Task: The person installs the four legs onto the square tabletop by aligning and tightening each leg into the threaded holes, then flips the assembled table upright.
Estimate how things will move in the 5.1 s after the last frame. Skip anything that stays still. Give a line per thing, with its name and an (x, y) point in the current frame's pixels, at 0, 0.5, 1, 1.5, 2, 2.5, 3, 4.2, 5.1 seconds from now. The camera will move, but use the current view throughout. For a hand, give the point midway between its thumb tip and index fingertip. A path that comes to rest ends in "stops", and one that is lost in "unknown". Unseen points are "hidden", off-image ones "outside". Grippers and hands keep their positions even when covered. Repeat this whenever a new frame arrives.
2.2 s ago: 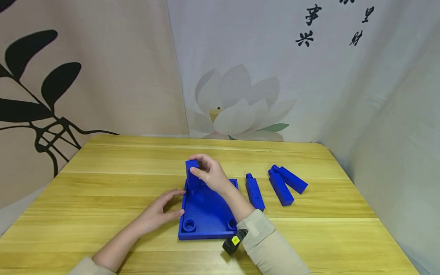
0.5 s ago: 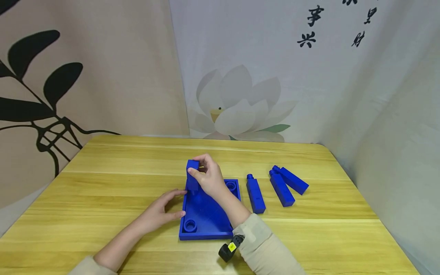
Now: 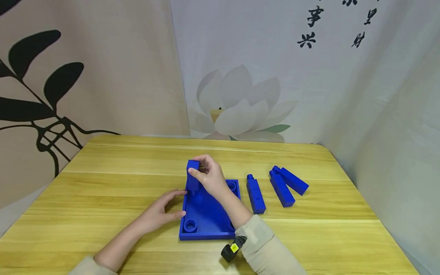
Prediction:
right hand: (187, 165) (191, 162) (211, 163) (235, 167) (264, 173) (288, 177) (302, 181) (297, 186) (303, 182)

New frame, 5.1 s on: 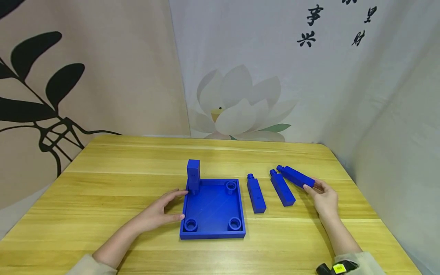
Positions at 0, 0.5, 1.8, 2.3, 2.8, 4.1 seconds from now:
blue square table leg: (297, 177) (301, 172) (285, 162) (275, 161) (262, 163) (237, 166)
right hand: (303, 181) (307, 177) (293, 158) (279, 152) (262, 150) (233, 152)

